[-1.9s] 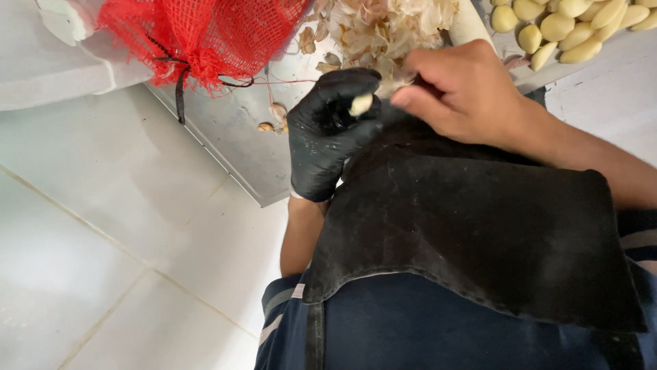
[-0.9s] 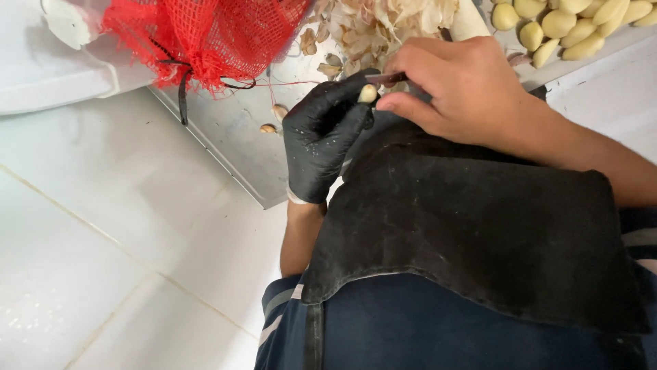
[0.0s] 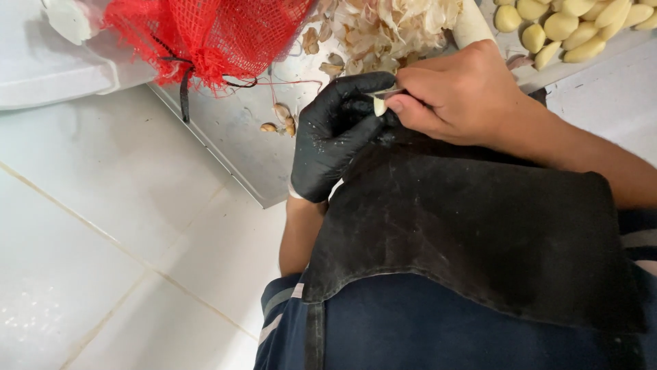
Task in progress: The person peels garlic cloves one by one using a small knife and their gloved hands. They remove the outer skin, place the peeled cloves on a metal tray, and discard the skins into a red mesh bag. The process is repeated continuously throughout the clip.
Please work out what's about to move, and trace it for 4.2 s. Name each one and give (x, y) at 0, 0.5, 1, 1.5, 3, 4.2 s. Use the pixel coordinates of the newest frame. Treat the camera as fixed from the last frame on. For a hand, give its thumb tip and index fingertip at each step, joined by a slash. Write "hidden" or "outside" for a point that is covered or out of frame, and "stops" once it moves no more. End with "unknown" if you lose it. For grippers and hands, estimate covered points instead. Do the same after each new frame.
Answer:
small knife blade: (388, 92) (389, 103) (387, 106) (403, 85) (384, 85) (383, 96)
pale garlic clove: (379, 105) (380, 103) (372, 110) (355, 92) (369, 100) (373, 99)
left hand: (385, 112)/(382, 81) (386, 117)/(387, 82) (392, 115)/(380, 95) (351, 100)/(357, 72) (381, 106)/(366, 91) (380, 110)/(372, 83)
right hand: (394, 96)/(431, 106) (392, 107)/(426, 108) (391, 108)/(424, 115) (408, 87)/(414, 101) (387, 95)/(419, 100) (382, 106)/(414, 95)

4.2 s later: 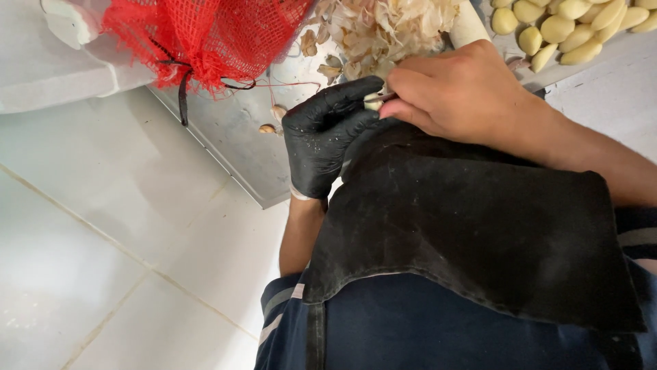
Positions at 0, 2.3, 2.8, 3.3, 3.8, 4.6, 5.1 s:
left hand: (379, 111)/(371, 84) (531, 15)/outside (231, 136)/(225, 109) (279, 112)/(272, 92) (280, 141)/(244, 122) (304, 140)/(286, 125) outside

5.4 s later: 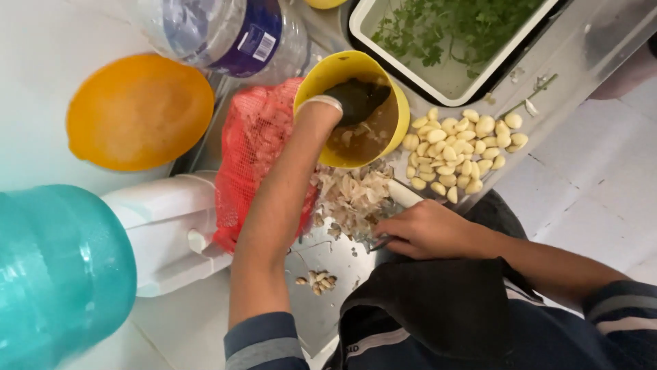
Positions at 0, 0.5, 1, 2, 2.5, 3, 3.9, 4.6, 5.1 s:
handful of unpeeled garlic cloves: hidden hidden hidden (379, 140) (381, 131) (396, 121) (406, 101) (294, 205) (302, 293)
left hand: (358, 110)/(363, 89) (318, 103)/(350, 110) (373, 75)/(378, 114) (362, 132)/(368, 153) (392, 99)/(397, 126) (399, 87)/(404, 105) (381, 51)/(398, 67) (308, 204)/(303, 194) (313, 295)/(298, 287)
right hand: (384, 245)/(375, 239) (371, 250)/(365, 247) (370, 250)/(368, 245) (364, 244)/(360, 242) (359, 247)/(355, 246) (357, 246)/(353, 246) (356, 251)/(354, 249) (382, 250)/(372, 248) (357, 275)/(347, 271)

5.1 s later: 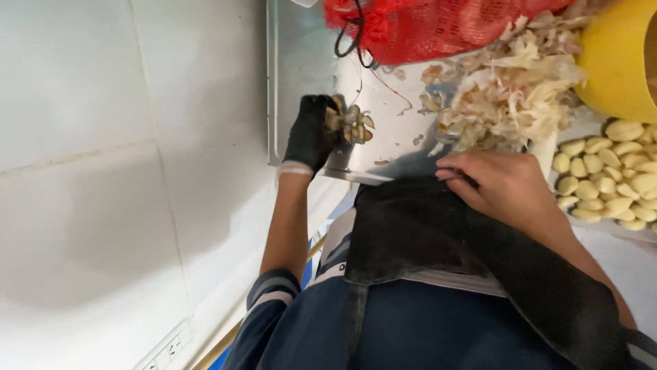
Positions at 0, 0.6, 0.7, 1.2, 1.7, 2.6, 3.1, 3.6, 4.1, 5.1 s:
small knife blade: hidden hidden hidden hidden (539, 142) (539, 143) (521, 151) (515, 154) (532, 133) (521, 145)
handful of unpeeled garlic cloves: (336, 115) (350, 116) stops
pale garlic clove: hidden hidden hidden hidden (509, 142) (523, 140) (517, 154) (504, 118) (514, 141) (512, 142)
left hand: (339, 125)/(333, 103) (313, 100)/(308, 79) (329, 95)/(324, 88) (377, 111)/(368, 107) (506, 155)/(506, 136) (521, 146)/(529, 130) (524, 173)/(543, 138) (509, 130)/(511, 103) (513, 150)/(532, 112) (516, 145)/(529, 122)
right hand: (445, 176)/(442, 163) (467, 170)/(466, 159) (469, 171)/(465, 160) (464, 172)/(469, 157) (509, 144)/(518, 135) (537, 144)/(544, 173) (522, 155)/(529, 177) (519, 158)/(523, 172) (519, 146)/(533, 137) (504, 159)/(508, 173)

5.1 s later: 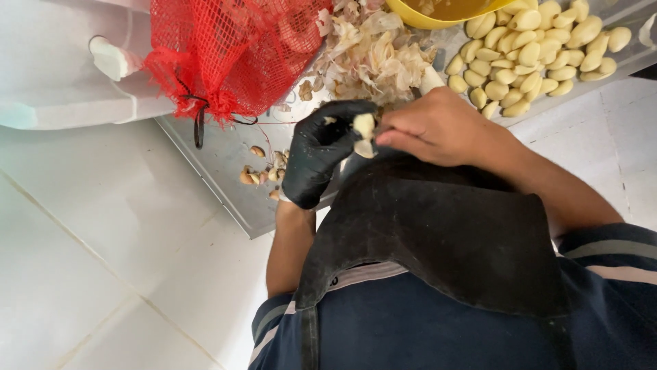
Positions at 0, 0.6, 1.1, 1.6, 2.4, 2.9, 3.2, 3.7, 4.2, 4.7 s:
small knife blade: (384, 115) (393, 100) (398, 96) (392, 104) (405, 98) (390, 105) (409, 90) (405, 96) (406, 96) (404, 108)
pale garlic clove: (363, 124) (365, 118) (368, 118) (360, 105) (359, 110) (365, 112) (363, 112) (368, 119) (368, 112) (373, 111)
left hand: (368, 125)/(364, 101) (371, 124)/(360, 100) (371, 120)/(367, 95) (363, 118)/(357, 86) (357, 118)/(355, 105) (364, 116)/(358, 104) (355, 121)/(355, 104) (357, 118)/(362, 111) (361, 118)/(361, 104) (378, 123)/(370, 103)
right hand: (377, 136)/(396, 141) (371, 122)/(378, 114) (377, 112)/(381, 119) (372, 127)/(379, 98) (379, 135)/(391, 94) (372, 113)/(384, 106) (384, 114)/(378, 87) (376, 130)/(377, 114) (374, 109)/(384, 105) (386, 99)/(383, 103)

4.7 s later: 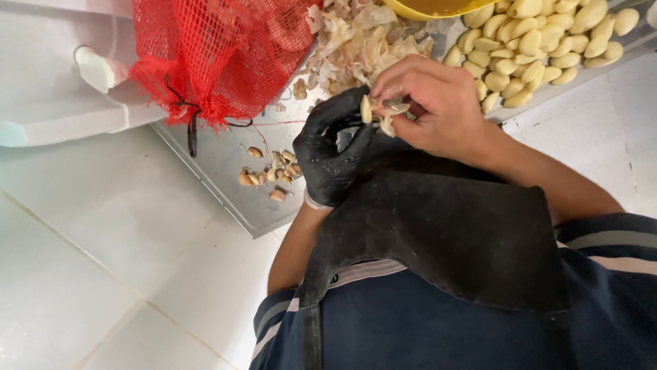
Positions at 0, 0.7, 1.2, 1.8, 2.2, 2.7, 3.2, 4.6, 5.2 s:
small knife blade: (398, 104) (410, 106) (387, 100) (374, 66) (383, 56) (351, 96) (366, 102) (365, 116) (370, 129)
pale garlic clove: (366, 109) (340, 109) (326, 105) (330, 103) (329, 98) (345, 108) (346, 109) (357, 132) (358, 132)
left hand: (372, 120)/(362, 100) (354, 117)/(333, 98) (337, 110)/(318, 92) (343, 111)/(314, 82) (341, 110)/(326, 79) (354, 119)/(346, 87) (355, 124)/(344, 89) (366, 145)/(366, 112) (373, 147)/(367, 120)
right hand: (379, 95)/(376, 100) (374, 121)/(379, 122) (348, 136)/(353, 88) (381, 68)/(367, 60) (351, 85)/(373, 57) (352, 116)/(372, 100) (364, 114)/(389, 114) (362, 137)/(392, 117) (364, 137)/(390, 129)

